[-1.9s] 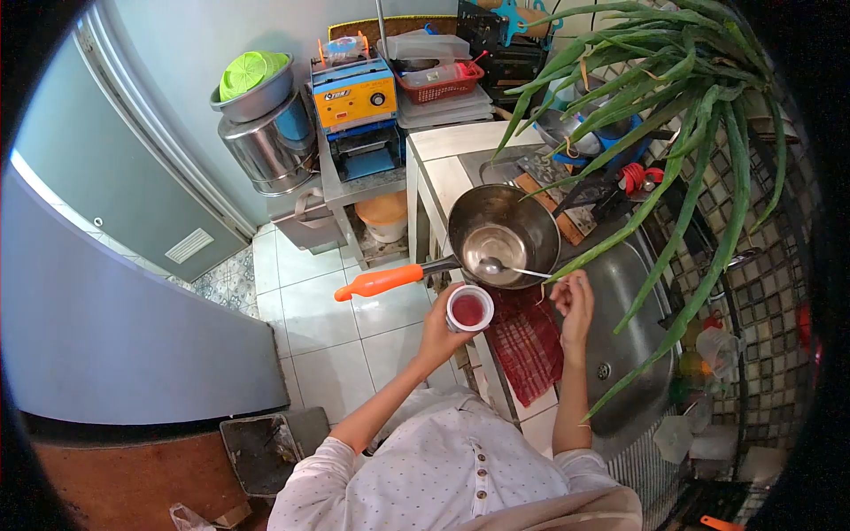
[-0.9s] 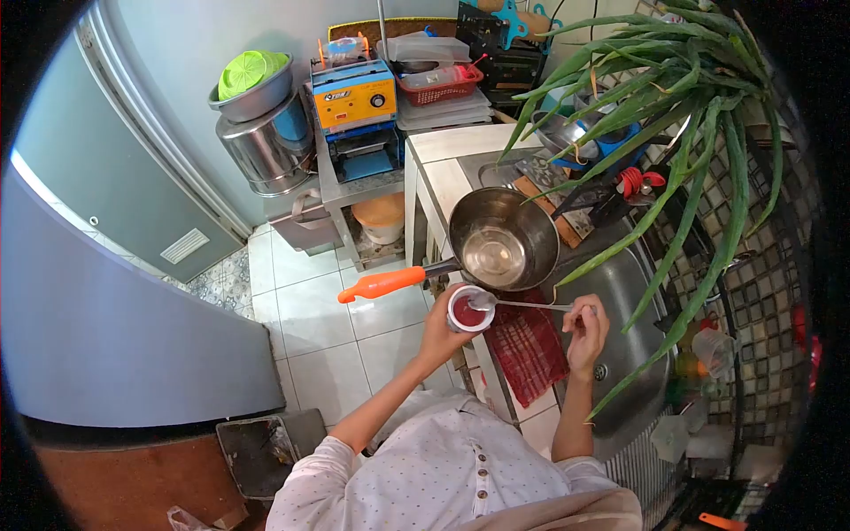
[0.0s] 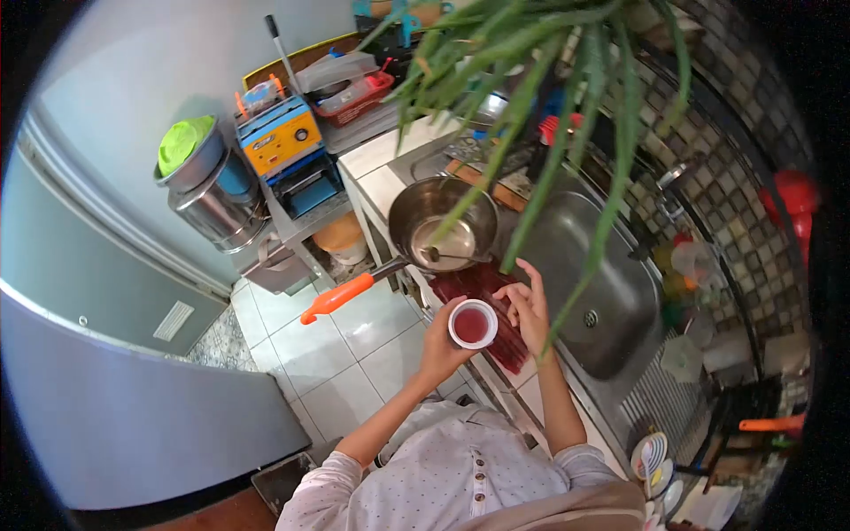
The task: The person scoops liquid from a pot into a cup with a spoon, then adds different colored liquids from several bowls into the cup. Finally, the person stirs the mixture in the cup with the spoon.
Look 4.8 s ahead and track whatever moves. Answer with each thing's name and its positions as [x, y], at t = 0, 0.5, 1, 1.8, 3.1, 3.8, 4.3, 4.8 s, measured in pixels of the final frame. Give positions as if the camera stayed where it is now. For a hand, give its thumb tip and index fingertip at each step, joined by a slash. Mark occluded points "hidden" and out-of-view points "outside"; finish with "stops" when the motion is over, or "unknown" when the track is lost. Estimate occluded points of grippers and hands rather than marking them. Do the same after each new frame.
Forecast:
white cup of dark red liquid: [473, 324] [564, 425] [605, 495] [629, 499] stops
left hand: [486, 343]/[463, 300] [567, 445]/[578, 405] [596, 508]/[624, 478] [620, 512]/[647, 482] [625, 516]/[644, 489] outside stops
right hand: [514, 287]/[517, 261] [601, 428]/[605, 415] [609, 519]/[616, 512] outside outside stops

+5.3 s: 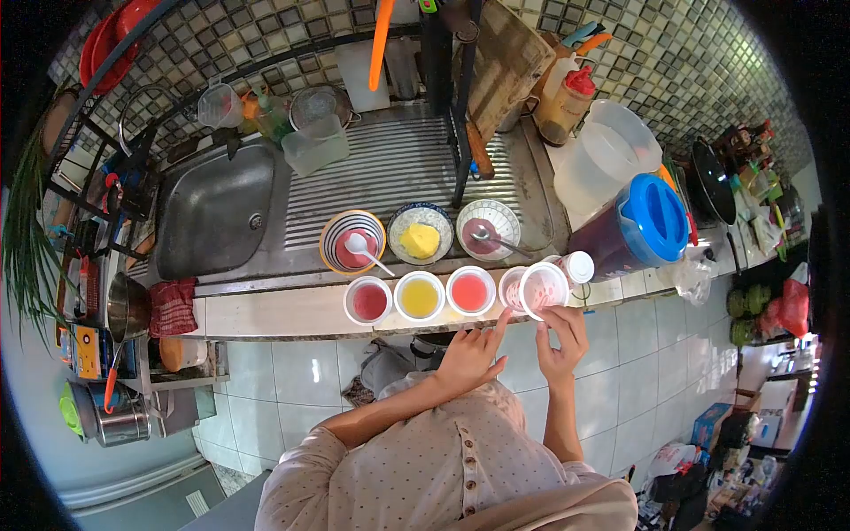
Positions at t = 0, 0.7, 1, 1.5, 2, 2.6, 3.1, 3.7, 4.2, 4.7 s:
white cup with red dots: [543, 289] [429, 348] [349, 332] [287, 289] [292, 271] [310, 244] [323, 241] [370, 230] [404, 225] [362, 227]
white plastic spoon: [368, 255] [368, 255] [368, 255] [366, 254] [372, 243] [377, 234] [383, 250] hidden hidden hidden
left hand: [504, 359]/[503, 310] [449, 372]/[407, 313] [369, 357]/[333, 319] [295, 302]/[260, 269] [299, 282]/[267, 251] [317, 256]/[285, 225] [332, 255]/[300, 220] [368, 247]/[347, 202] [397, 245]/[385, 196] [361, 246]/[342, 203]
right hand: [540, 324]/[541, 313] [461, 363]/[448, 356] [393, 314]/[375, 297] [377, 265]/[383, 251] [378, 248]/[377, 239] [405, 242]/[392, 235] [405, 248]/[403, 239] [517, 237]/[514, 222] [520, 245]/[512, 237] [521, 241]/[516, 235]

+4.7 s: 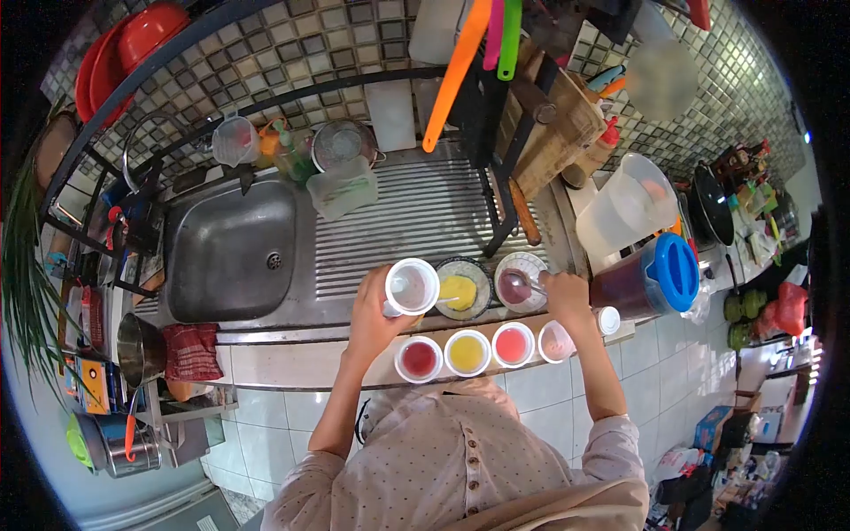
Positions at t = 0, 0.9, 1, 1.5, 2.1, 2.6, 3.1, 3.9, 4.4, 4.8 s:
white cup with red dots: [410, 288] [340, 307] [341, 307] [347, 306] [345, 307] [346, 307] [341, 317] [343, 314] [345, 309] [346, 317]
white plastic spoon: hidden [400, 305] [400, 305] [413, 292] [414, 286] [389, 286] [414, 298] [415, 295] [416, 294] [371, 304]
metal tablespoon: [527, 284] [510, 292] stops
left hand: [413, 309]/[395, 268] [347, 329]/[321, 293] [348, 329]/[321, 292] [353, 328]/[330, 292] [352, 327]/[329, 294] [353, 328]/[331, 294] [357, 330]/[332, 297] [359, 332]/[329, 289] [358, 330]/[326, 286] [361, 328]/[336, 295]
right hand: [553, 292]/[548, 286] [428, 305]/[429, 296] [424, 304]/[423, 299] [438, 288]/[436, 285] [459, 272]/[450, 276] [438, 289]/[429, 287] [450, 284]/[443, 286] [453, 280]/[446, 279] [458, 281]/[450, 283] [428, 299]/[419, 300]

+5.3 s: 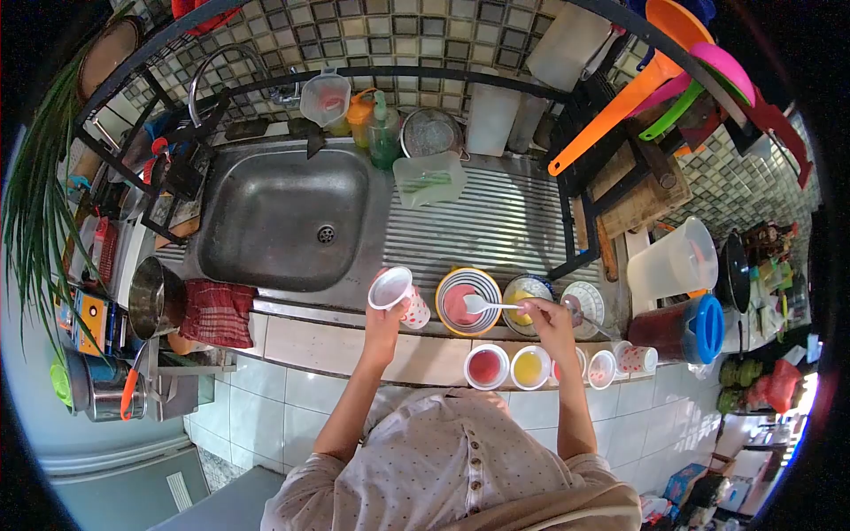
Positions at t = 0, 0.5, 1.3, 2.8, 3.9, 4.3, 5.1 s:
white cup with red dots: [398, 296] [403, 296] [497, 300] [432, 323] [437, 320] [429, 331] [293, 393]
white plastic spoon: [494, 305] [495, 303] hidden [493, 299] [475, 310] [495, 306] [485, 305]
left hand: [410, 299]/[391, 271] [403, 296]/[408, 276] [397, 390]/[401, 333] [447, 341]/[424, 299] [451, 343]/[427, 299] [447, 346]/[416, 307] [313, 397]/[280, 382]
right hand: [527, 305]/[520, 302] [528, 305]/[523, 301] [482, 327]/[498, 296] [519, 299]/[512, 296] [533, 313]/[515, 313] [522, 306]/[519, 301] [355, 359]/[350, 340]

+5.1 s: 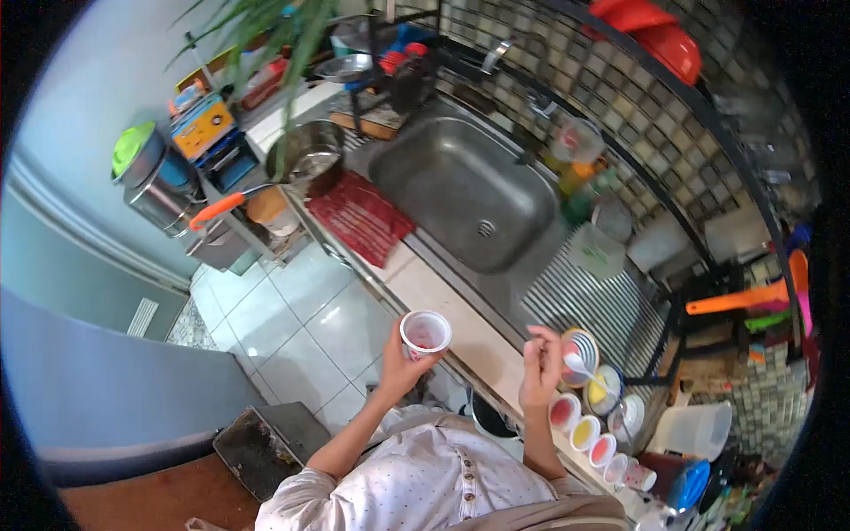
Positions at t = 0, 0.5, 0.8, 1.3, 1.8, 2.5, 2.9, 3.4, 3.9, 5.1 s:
long metal spoon: hidden [309, 162] [309, 162] [308, 162] [310, 161] [307, 168] [318, 151] [313, 166] [306, 175] [363, 232]
white cup with red dots: [425, 335] [310, 305] [302, 295] [283, 250] [289, 208] [296, 202] [296, 202] [293, 207] [295, 209] [370, 243]
left hand: [444, 350]/[418, 318] [327, 314]/[305, 293] [315, 308]/[295, 284] [295, 259]/[279, 240] [302, 217]/[286, 199] [308, 207]/[292, 193] [308, 209]/[292, 194] [306, 214]/[290, 198] [307, 217]/[292, 201] [379, 260]/[370, 231]
right hand: [530, 344]/[538, 328] [367, 235]/[369, 221] [338, 171]/[345, 160] [327, 152]/[340, 155] [338, 137]/[343, 153] [342, 133]/[351, 148] [351, 122]/[359, 137] [342, 137]/[350, 151] [338, 142]/[345, 154] [365, 244]/[367, 236]

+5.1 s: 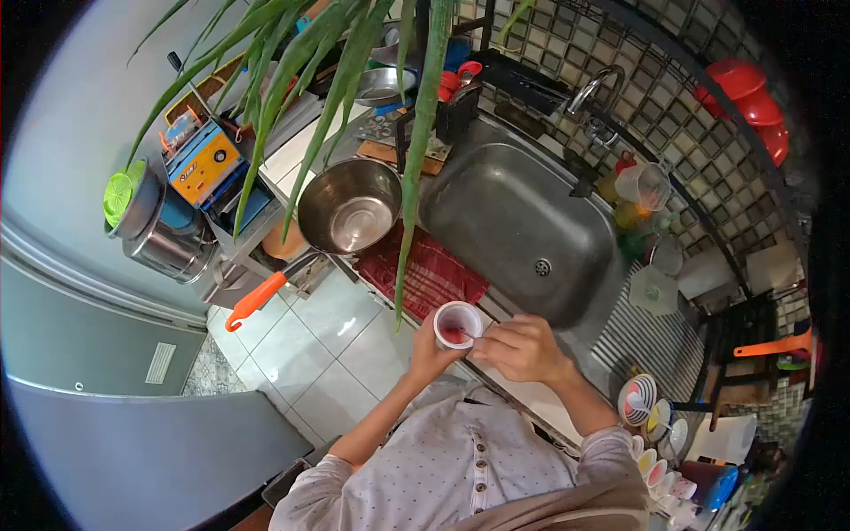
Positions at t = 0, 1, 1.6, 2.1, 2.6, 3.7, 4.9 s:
long metal spoon: [471, 337] [455, 343] [458, 337] [457, 335] [456, 343] [465, 341] [460, 350]
white cup with red dots: [457, 325] [437, 327] [436, 327] [432, 326] [439, 334] [445, 337] [447, 338]
left hand: [470, 344]/[455, 312] [455, 331]/[424, 305] [463, 341]/[415, 299] [452, 334]/[420, 308] [465, 345]/[421, 310] [461, 346]/[436, 317] [467, 347]/[441, 316]
right hand: [478, 353]/[481, 345] [460, 373]/[470, 361] [466, 368]/[477, 349] [464, 359]/[471, 352] [465, 363]/[471, 357] [472, 348]/[478, 347] [472, 353]/[480, 349]

